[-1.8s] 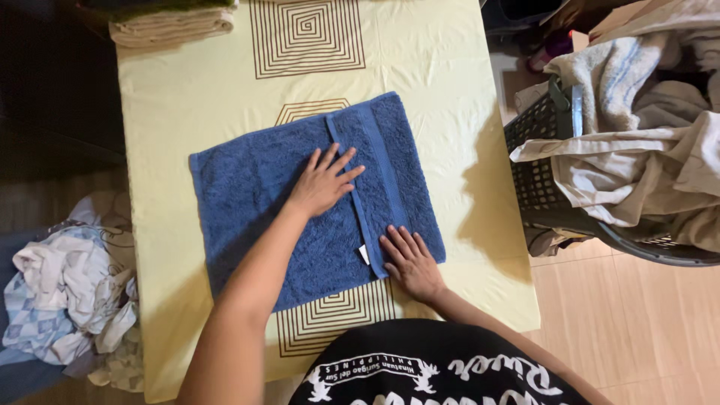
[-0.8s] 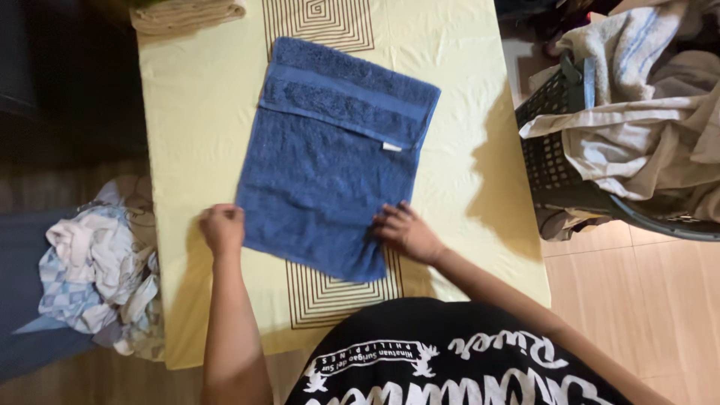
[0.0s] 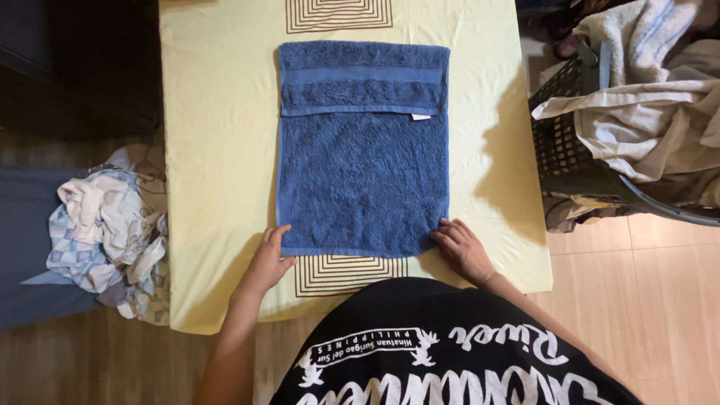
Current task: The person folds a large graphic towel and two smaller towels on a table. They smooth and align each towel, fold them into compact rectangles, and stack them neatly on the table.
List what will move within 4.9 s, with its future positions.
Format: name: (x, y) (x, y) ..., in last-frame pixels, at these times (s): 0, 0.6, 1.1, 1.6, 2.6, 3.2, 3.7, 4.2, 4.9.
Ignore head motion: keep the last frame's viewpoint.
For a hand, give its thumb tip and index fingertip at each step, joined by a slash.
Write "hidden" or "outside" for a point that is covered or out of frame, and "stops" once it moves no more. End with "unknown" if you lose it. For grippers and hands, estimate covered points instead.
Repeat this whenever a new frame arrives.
blue hand towel: (363, 150) (361, 149) (358, 139) (360, 137) (360, 135) (362, 136) (357, 133) stops
left hand: (293, 258)/(287, 229) (274, 219)/(280, 207) (283, 154)/(276, 155) (279, 148)/(274, 151) (279, 128)/(273, 127) (280, 130)/(276, 128) (331, 136)/(331, 127) (326, 138)/(326, 132) (347, 146)/(335, 119)
right hand: (438, 248)/(431, 235) (448, 218)/(443, 205) (441, 145)/(443, 144) (439, 141)/(443, 141) (440, 117)/(444, 118) (441, 129)/(444, 128) (387, 135)/(388, 130) (388, 135)/(386, 131) (392, 146)/(392, 121)

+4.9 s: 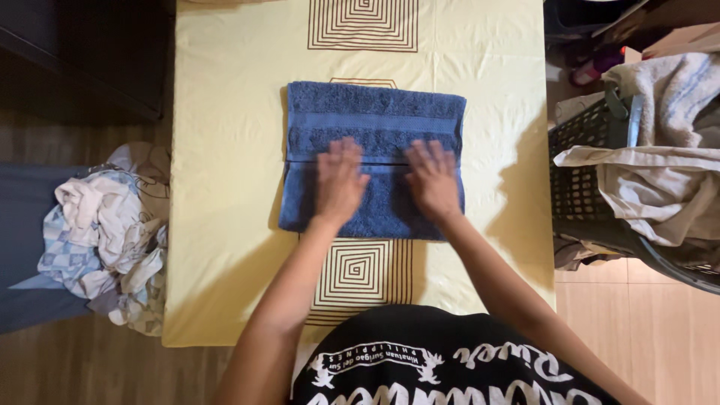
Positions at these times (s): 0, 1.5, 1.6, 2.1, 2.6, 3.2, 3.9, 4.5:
blue hand towel: (375, 160) (373, 159) (375, 163) (375, 165) (375, 187) (377, 164) stops
left hand: (364, 173)/(353, 145) (360, 219)/(349, 190) (339, 216)/(323, 187) (295, 228)/(302, 205) (281, 233)/(286, 218) (292, 139)/(285, 136) (291, 136)/(284, 140) (384, 166)/(381, 140)
right hand: (410, 176)/(411, 150) (387, 245)/(383, 216) (401, 244)/(399, 214) (460, 233)/(449, 215) (473, 237)/(465, 228) (459, 143)/(465, 146) (459, 147)/(471, 139) (398, 167)/(399, 143)

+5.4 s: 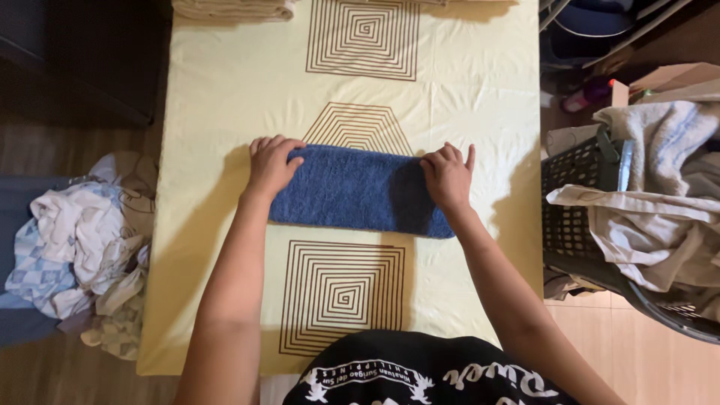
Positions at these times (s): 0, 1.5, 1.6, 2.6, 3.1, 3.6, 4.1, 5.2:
blue hand towel: (362, 190) (373, 189) (373, 190) (411, 188) (413, 183) stops
left hand: (300, 158)/(300, 148) (295, 185)/(273, 182) (298, 190)/(277, 186) (410, 199)/(374, 158) (440, 207)/(441, 186) (389, 145)/(384, 137) (391, 147)/(378, 154) (412, 183)/(405, 152)
right hand: (424, 163)/(426, 160) (377, 221)/(375, 193) (372, 226)/(369, 198) (422, 172)/(400, 169) (441, 175)/(441, 184) (450, 178)/(452, 182) (450, 169)/(453, 170) (415, 185)/(421, 156)

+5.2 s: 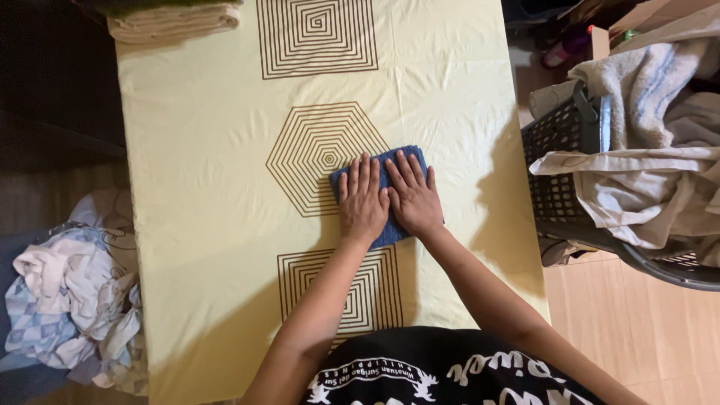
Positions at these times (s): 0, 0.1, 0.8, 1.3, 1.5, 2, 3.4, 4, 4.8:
blue hand towel: (385, 196) (384, 195) (380, 196) (427, 63) outside outside outside stops
white towel with blue stripes: (636, 90) (636, 90) (636, 90) (636, 90) (636, 90) (636, 90) (636, 90) (623, 93) (597, 124)
left hand: (385, 189)/(372, 158) (386, 189)/(373, 158) (358, 215)/(323, 198) (411, 75)/(382, 39) outside outside (478, 102)/(486, 70) (443, 228)/(455, 204) (523, 179)/(511, 124)
right hand: (388, 190)/(390, 160) (388, 190)/(391, 160) (381, 187)/(376, 137) (447, 74)/(445, 66) outside outside (470, 113)/(470, 79) (597, 140)/(617, 130) (542, 149)/(538, 134)

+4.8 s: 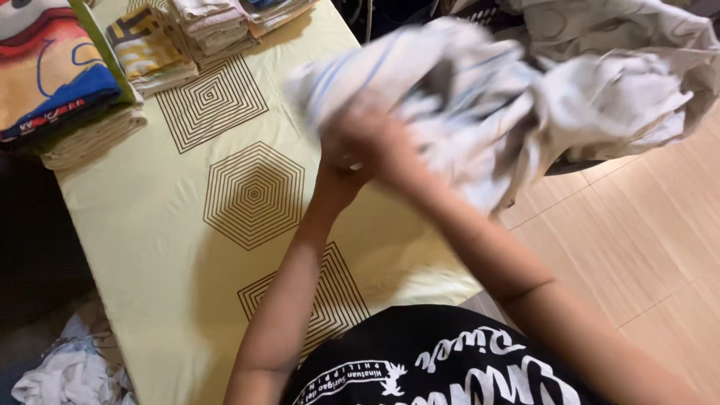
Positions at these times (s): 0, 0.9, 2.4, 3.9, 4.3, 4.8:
white towel with blue stripes: (399, 96) (259, 202) (296, 237) (259, 249) (260, 241) (234, 235)
large pale gray patterned sheet: (613, 90) (599, 98) (534, 130) (523, 93) (501, 98) (501, 98)
left hand: (369, 158)/(343, 121) (115, 251)/(100, 224) (309, 302)/(281, 261) (226, 279)/(212, 270) (238, 293)/(215, 270) (77, 297)/(56, 292)
right hand: (354, 130)/(341, 121) (471, 169)/(475, 128) (422, 209)/(411, 197) (435, 155)/(425, 110) (393, 217)/(373, 210) (411, 172)/(412, 163)

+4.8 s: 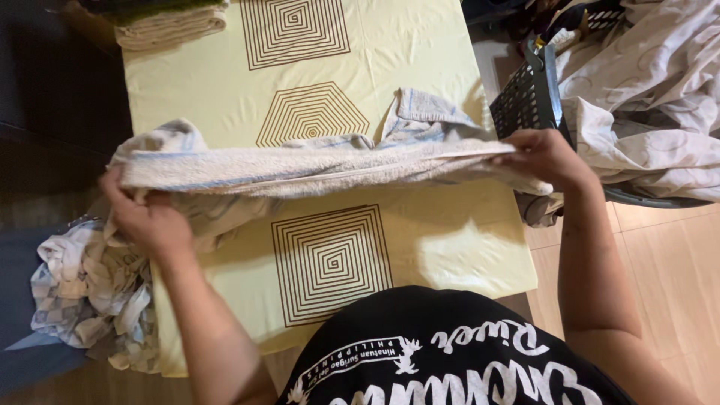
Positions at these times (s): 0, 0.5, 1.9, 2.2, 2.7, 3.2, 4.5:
white towel with blue stripes: (309, 169) (309, 178) (296, 189) (335, 233) (339, 141) (328, 161) (322, 141)
left hand: (151, 179)/(134, 168) (121, 201)/(110, 179) (241, 219)/(211, 196) (210, 255)/(204, 238) (175, 66)/(134, 27) (304, 246)/(286, 230) (166, 255)/(169, 252)
right hand: (497, 163)/(499, 155) (489, 144)/(486, 142) (435, 185)/(440, 167) (500, 219)/(500, 199) (476, 19)/outside (447, 226)/(458, 203) (491, 187)/(487, 170)

